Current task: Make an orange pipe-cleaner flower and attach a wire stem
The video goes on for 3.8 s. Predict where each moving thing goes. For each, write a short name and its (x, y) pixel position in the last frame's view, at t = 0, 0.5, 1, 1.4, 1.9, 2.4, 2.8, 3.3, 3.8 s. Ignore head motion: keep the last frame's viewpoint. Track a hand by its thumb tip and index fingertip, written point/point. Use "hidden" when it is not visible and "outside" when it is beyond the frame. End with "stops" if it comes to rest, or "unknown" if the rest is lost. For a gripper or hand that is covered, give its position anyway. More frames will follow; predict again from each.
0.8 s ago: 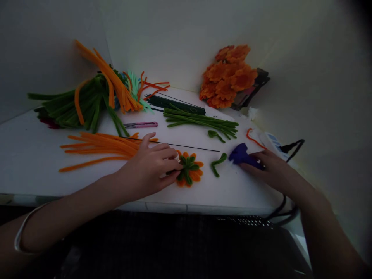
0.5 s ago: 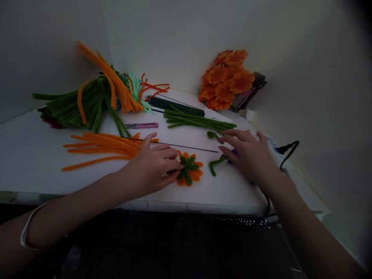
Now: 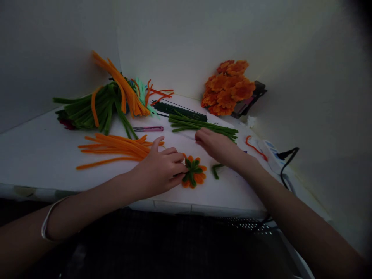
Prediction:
thin dark green wire stem: (194, 146) (254, 139) (244, 127) (245, 120) (257, 109) (266, 105) (260, 104) (241, 100) (229, 98)
left hand: (184, 173)/(184, 174) (184, 172)/(184, 174) (185, 171)/(185, 174) (184, 172)/(187, 171) (189, 167)/(185, 170) (194, 164)/(190, 167) (200, 168)/(197, 163) (201, 160)/(198, 161) (198, 156)/(195, 159)
right hand: (199, 141)/(198, 142) (238, 142)/(242, 144) (220, 140)/(223, 143) (218, 140)/(220, 144) (216, 141)/(218, 143) (215, 139)/(217, 142) (217, 143)/(218, 145) (237, 144)/(234, 143) (242, 167)/(248, 168)

